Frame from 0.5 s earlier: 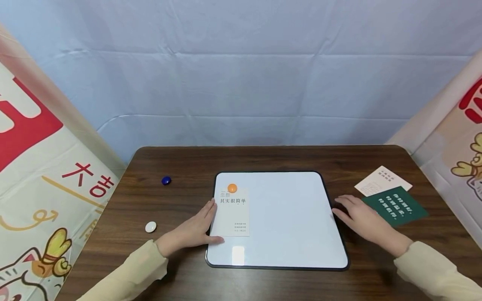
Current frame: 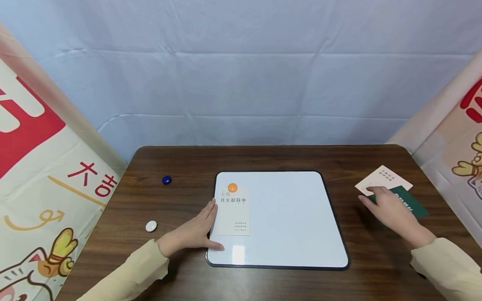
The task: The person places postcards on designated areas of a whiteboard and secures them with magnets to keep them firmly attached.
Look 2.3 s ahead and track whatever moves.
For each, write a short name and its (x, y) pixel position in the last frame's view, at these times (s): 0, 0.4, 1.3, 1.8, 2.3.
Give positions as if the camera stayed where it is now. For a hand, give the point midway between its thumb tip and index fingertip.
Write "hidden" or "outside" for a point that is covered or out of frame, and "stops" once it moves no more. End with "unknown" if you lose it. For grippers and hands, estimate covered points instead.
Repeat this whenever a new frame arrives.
dark green postcard: (404, 201) (404, 201) (393, 207) (391, 206) hidden
right hand: (368, 194) (396, 193) (419, 204) (419, 203) unknown

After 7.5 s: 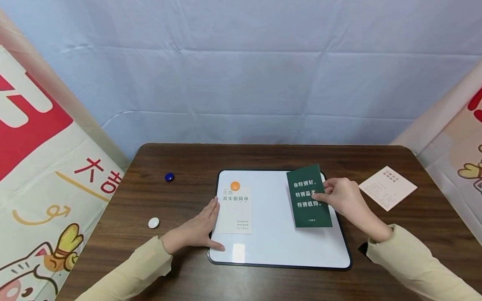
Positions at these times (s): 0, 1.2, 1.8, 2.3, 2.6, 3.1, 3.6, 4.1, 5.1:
dark green postcard: (309, 196) (283, 203) (277, 207) (276, 209) stops
right hand: (324, 194) (299, 203) (292, 205) (291, 203) (291, 204) (290, 205) (298, 202) (320, 201) (331, 209)

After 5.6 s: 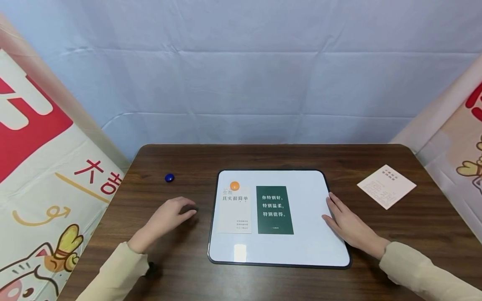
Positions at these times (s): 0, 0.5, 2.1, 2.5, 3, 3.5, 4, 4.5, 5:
white round magnet: (154, 223) (154, 223) (162, 225) (170, 223) (182, 215) (199, 208) (218, 201) (228, 195) (239, 187)
left hand: (202, 208) (179, 205) (169, 223) (177, 220) (189, 212) (206, 205) (224, 198) (235, 191) (245, 185)

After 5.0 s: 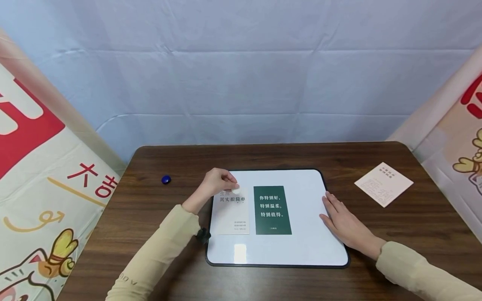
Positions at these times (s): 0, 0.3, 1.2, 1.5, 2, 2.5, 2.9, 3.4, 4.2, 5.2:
white round magnet: (236, 188) (241, 187) (258, 184) (262, 184) (268, 185) stops
left hand: (243, 185) (248, 183) (265, 179) (268, 180) (274, 181) (272, 181) (267, 183) (254, 191) (234, 202) (226, 220)

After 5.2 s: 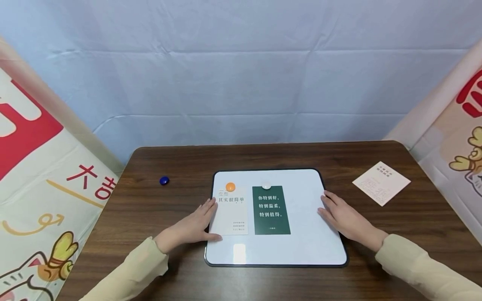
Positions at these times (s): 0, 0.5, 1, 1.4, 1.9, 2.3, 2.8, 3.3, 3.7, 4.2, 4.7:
right hand: (326, 204) (338, 188) (360, 179) (380, 178) (396, 181) (399, 181) (394, 184) (396, 186) (399, 187) (395, 187) (393, 185)

